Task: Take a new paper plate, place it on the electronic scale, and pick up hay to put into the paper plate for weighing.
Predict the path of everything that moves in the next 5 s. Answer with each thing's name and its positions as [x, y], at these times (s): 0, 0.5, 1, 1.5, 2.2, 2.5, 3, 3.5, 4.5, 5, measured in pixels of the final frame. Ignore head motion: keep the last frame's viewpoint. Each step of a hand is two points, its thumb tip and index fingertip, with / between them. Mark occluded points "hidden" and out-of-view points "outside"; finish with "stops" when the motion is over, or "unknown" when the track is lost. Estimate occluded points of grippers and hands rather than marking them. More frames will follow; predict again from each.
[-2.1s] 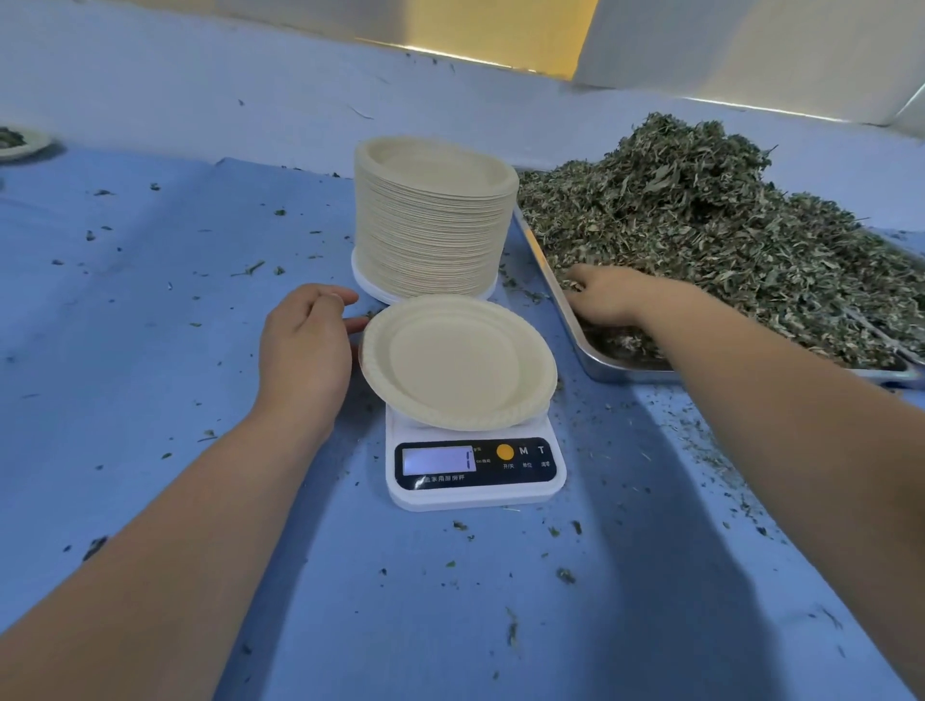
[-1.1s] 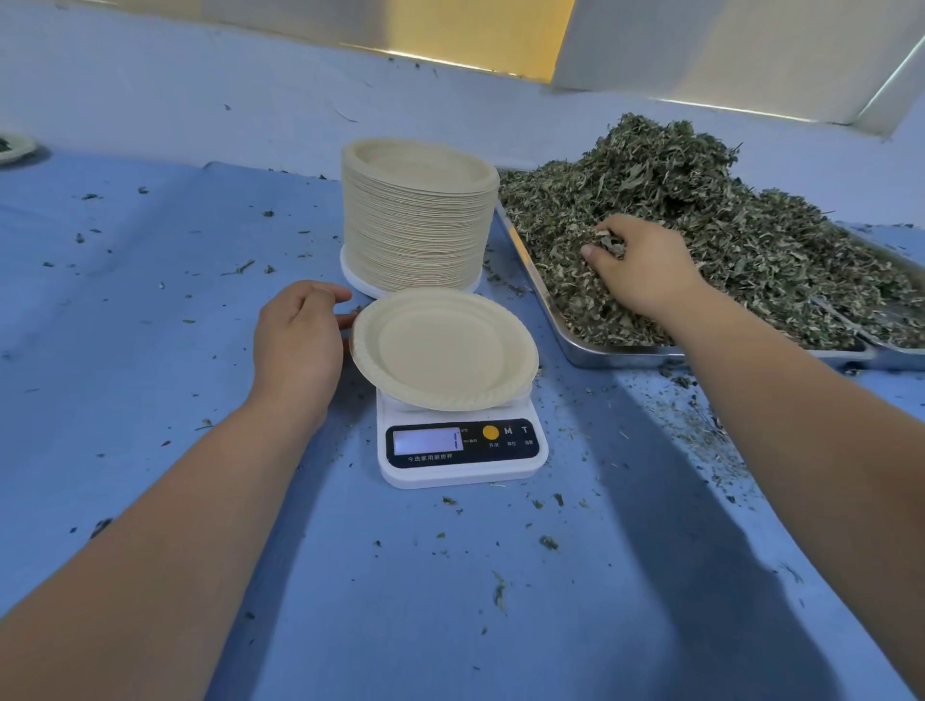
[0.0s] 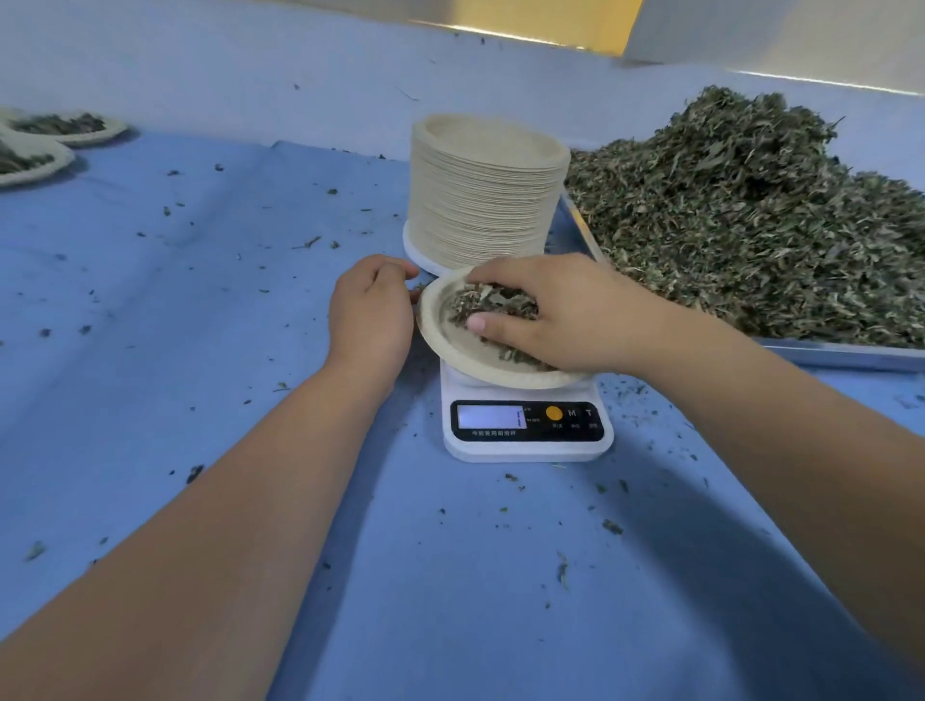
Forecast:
beige paper plate: [499, 332] [499, 332] [499, 332] [499, 332] [499, 332] [499, 332] [499, 332] [499, 332] [512, 328] [379, 329]
handful of dried green hay: [496, 309] [515, 318] [515, 320] [517, 321] [517, 321] [517, 321] [517, 321] [517, 321] [518, 325] [374, 327]
left hand: [395, 275]/[422, 274] [395, 274]/[426, 275] [397, 275]/[427, 278] [396, 274]/[426, 276] [400, 275]/[435, 280] [401, 276]/[433, 279] [402, 281]/[434, 283] [402, 282]/[436, 285] [429, 259]/[450, 263] [275, 283]/[303, 271]
right hand: [474, 313]/[468, 277] [512, 199]/[512, 229] [525, 206]/[522, 235] [524, 202]/[538, 250] [648, 222]/[663, 266] [649, 259]/[638, 272] [508, 310]/[508, 280] [558, 224]/[552, 219] [604, 301]/[598, 314] [450, 352]/[455, 343]

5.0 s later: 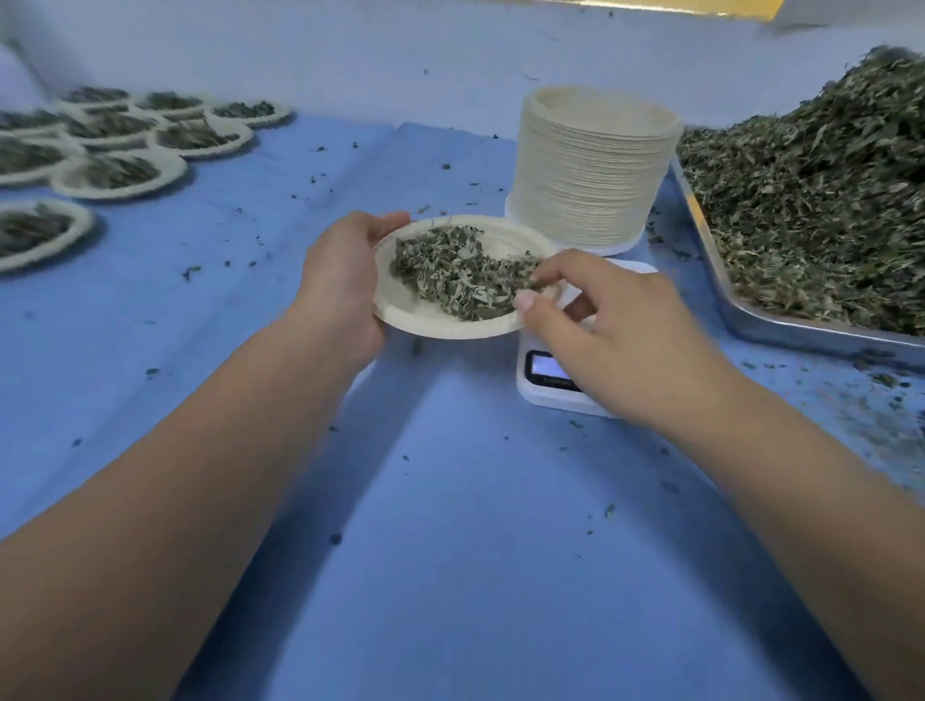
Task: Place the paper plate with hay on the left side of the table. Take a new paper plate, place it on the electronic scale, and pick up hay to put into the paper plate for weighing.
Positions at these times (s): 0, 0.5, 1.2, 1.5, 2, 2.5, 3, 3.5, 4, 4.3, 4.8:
beige paper plate: [467, 276] outside outside outside outside hidden hidden hidden hidden hidden hidden
beige paper plate: [603, 114] [603, 114] [603, 114] [603, 114] [603, 114] [603, 114] [603, 114] [608, 108] [612, 100] [664, 152] [593, 272]
handful of dried green hay: [462, 272] outside outside outside outside hidden hidden hidden hidden hidden hidden
left hand: [387, 231]/[411, 224] outside outside outside outside [577, 234]/[598, 206] [603, 142]/[604, 149] [585, 140]/[607, 140] [576, 109]/[591, 103] [562, 167]/[591, 160] [500, 262]/[530, 248]
right hand: [525, 294]/[532, 291] outside outside outside outside [609, 262]/[596, 259] [687, 275]/[670, 264] [684, 280]/[667, 269] [684, 282]/[668, 269] [749, 251]/[794, 195] [702, 299]/[684, 310]

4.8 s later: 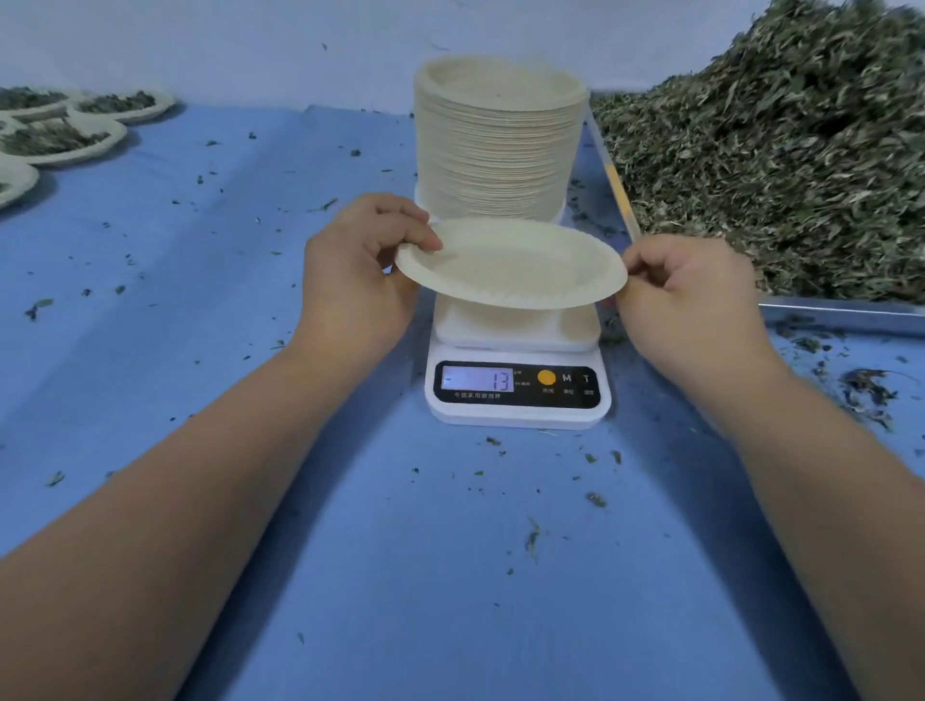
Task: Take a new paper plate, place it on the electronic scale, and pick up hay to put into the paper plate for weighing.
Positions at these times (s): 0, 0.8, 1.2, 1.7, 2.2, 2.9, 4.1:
beige paper plate: [510, 263] [512, 284] stops
handful of dried green hay: hidden hidden hidden hidden hidden [727, 218] [501, 281]
left hand: [403, 263]/[434, 244] [373, 250]/[396, 231] [388, 246]/[417, 239] [392, 246]/[424, 243] stops
right hand: [624, 283]/[607, 297] [654, 263]/[627, 239] [648, 258]/[652, 251] [663, 254]/[692, 277] [637, 238]/[666, 282] [707, 192]/[712, 235] [650, 201]/[650, 220]

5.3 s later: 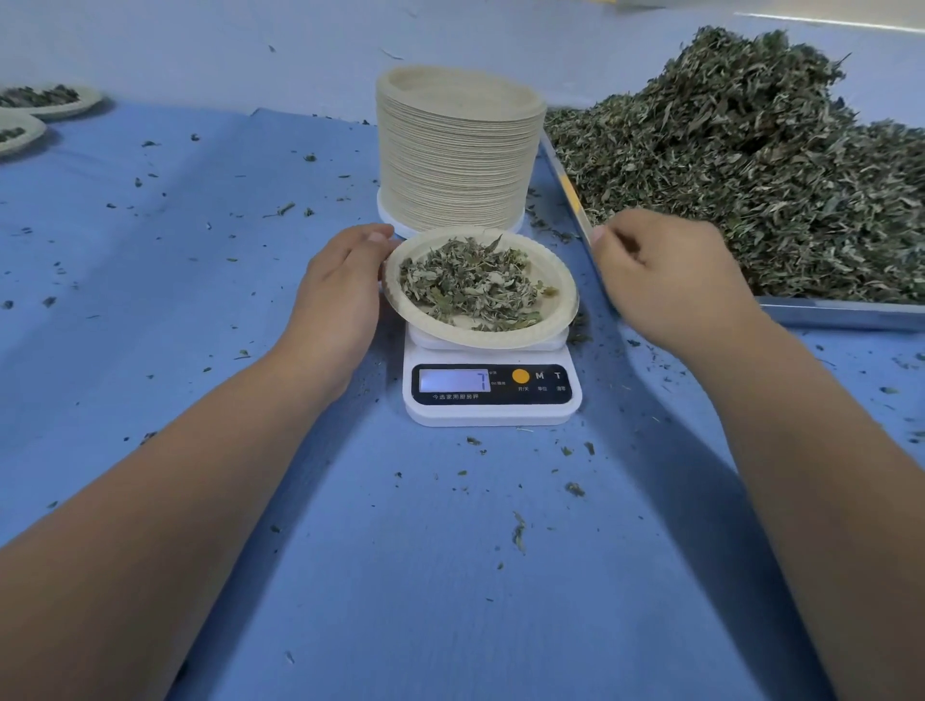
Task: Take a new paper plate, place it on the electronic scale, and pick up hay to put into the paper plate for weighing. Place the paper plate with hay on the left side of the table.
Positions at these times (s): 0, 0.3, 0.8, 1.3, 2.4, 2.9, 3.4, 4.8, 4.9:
beige paper plate: [481, 286] [482, 286] [224, 299] [95, 202] [136, 111] [135, 109] [147, 108] stops
handful of dried green hay: [473, 283] [472, 282] [209, 295] [85, 199] [134, 106] [132, 104] [145, 104] stops
left hand: [377, 236]/[406, 234] [399, 236]/[417, 236] [107, 273]/[131, 241] outside [38, 183]/[62, 169] [49, 184]/[70, 170] [101, 199]/[118, 173] [446, 124]/[471, 126] [445, 122]/[469, 126]
right hand: [607, 224]/[617, 262] [567, 254]/[567, 260] [236, 357]/[273, 320] [99, 241]/[146, 235] [132, 124]/[169, 116] [137, 132]/[176, 96] [117, 181]/[125, 198] [610, 267]/[595, 243] [610, 268]/[595, 244]

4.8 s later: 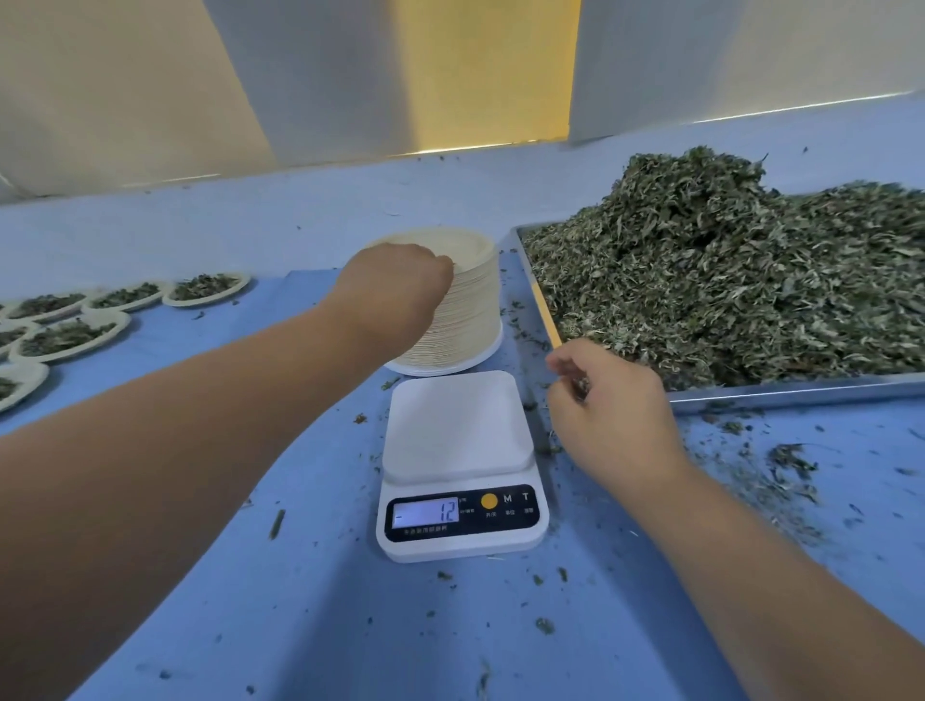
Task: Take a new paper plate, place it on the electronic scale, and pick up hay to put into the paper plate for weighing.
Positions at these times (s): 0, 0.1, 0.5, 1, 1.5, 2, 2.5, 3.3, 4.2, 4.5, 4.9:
beige paper plate: [441, 249] [441, 249] [441, 249] [435, 247] [438, 244] [455, 288] [458, 406] [456, 421] stops
left hand: [408, 282]/[428, 281] [407, 281]/[426, 282] [406, 280]/[423, 280] [402, 295]/[454, 252] [393, 265]/[415, 234] [372, 320]/[386, 293] [383, 406]/[385, 370] [354, 414]/[361, 381] [346, 409]/[386, 393] [347, 405]/[386, 391] [353, 401]/[390, 396]
right hand: [565, 381]/[550, 360] [565, 382]/[549, 362] [566, 381]/[549, 364] [563, 383]/[547, 366] [562, 382]/[546, 367] [571, 376]/[568, 324] [523, 395]/[517, 364] [560, 401]/[517, 375] [588, 392]/[542, 356] [588, 393]/[542, 356] [566, 393]/[533, 361]

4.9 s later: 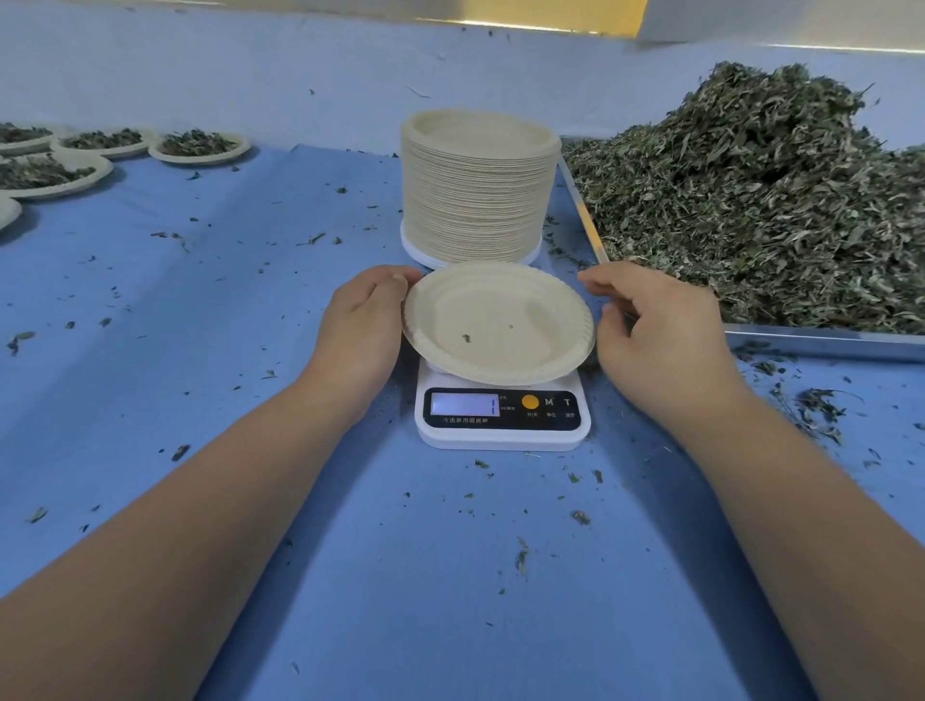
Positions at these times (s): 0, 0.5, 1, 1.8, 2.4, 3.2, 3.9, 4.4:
left hand: [389, 286]/[431, 286] [400, 277]/[422, 263] [401, 275]/[422, 264] [392, 272]/[417, 272] [389, 271]/[416, 264] [385, 276]/[425, 278] [384, 281]/[426, 284] [389, 279]/[432, 278]
right hand: [620, 308]/[590, 271] [578, 365]/[585, 271] [567, 390]/[571, 273] [599, 274]/[613, 255] [604, 257]/[650, 246] [629, 225]/[638, 232] [625, 234]/[649, 245] [590, 281]/[624, 327]

